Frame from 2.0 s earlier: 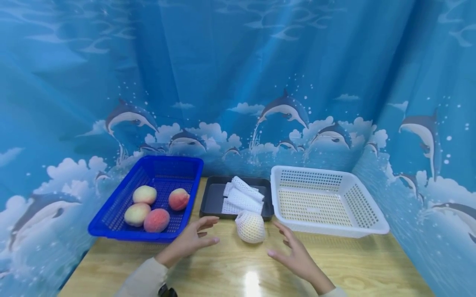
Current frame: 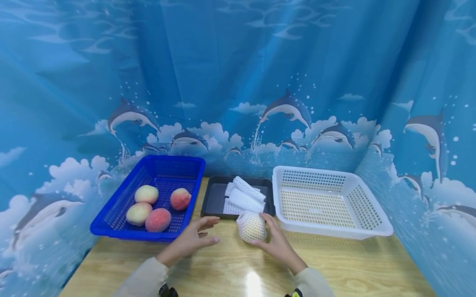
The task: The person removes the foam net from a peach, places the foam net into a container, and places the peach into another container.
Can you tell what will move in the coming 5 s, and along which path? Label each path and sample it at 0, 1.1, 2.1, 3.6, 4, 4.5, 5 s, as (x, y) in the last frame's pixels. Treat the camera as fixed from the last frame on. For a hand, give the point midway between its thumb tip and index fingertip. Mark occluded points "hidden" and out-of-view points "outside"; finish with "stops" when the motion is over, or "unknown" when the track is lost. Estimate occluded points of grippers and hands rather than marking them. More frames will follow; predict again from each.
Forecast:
left hand: (218, 228) (219, 230) (222, 223) (236, 218) (236, 221) (237, 223) (238, 225)

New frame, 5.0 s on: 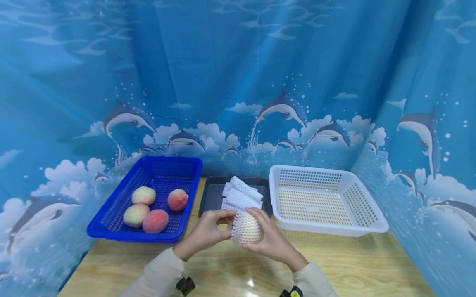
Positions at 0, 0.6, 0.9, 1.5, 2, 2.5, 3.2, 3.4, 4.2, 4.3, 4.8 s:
yellow-pink peach: (247, 228) (247, 228) (245, 228) (242, 228) (240, 227) (237, 228) (236, 229) (234, 228) (228, 224) (226, 223) (221, 220)
left hand: (235, 224) (237, 226) (235, 225) (234, 227) (235, 226) (233, 229) (232, 230) (231, 230) (227, 222) (226, 221) (222, 218)
right hand: (244, 228) (244, 229) (245, 228) (248, 227) (249, 228) (251, 228) (251, 225) (251, 226) (255, 225) stops

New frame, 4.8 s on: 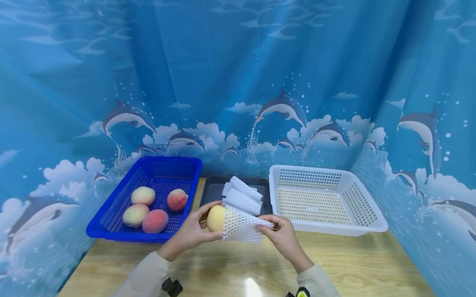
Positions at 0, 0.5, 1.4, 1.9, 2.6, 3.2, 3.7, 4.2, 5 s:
yellow-pink peach: (221, 220) (213, 221) (201, 217) (198, 218) (192, 215) (180, 212) (169, 205) (166, 196) (162, 177)
white foam net: (244, 225) (247, 226) (254, 212) (244, 194) (225, 195) (223, 201) stops
left hand: (222, 218) (214, 216) (201, 213) (197, 213) (191, 211) (177, 206) (167, 200) (163, 190) (159, 173)
right hand: (256, 223) (258, 224) (267, 212) (257, 197) (234, 196) (232, 203) (232, 201) (234, 200) (239, 200)

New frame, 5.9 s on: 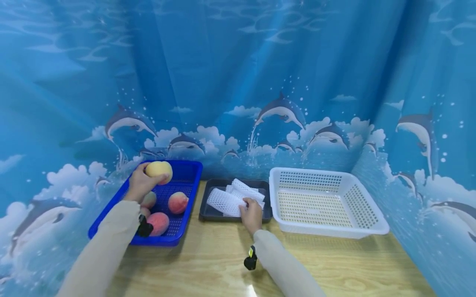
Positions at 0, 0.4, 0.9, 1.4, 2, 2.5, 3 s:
yellow-pink peach: (159, 172) (158, 179) (159, 188) (162, 189) (163, 188) (164, 190) (169, 195)
left hand: (156, 168) (155, 176) (155, 186) (159, 186) (159, 185) (161, 187) (167, 192)
right hand: (241, 203) (240, 204) (240, 205) (241, 204) (240, 196) (249, 186) (257, 184)

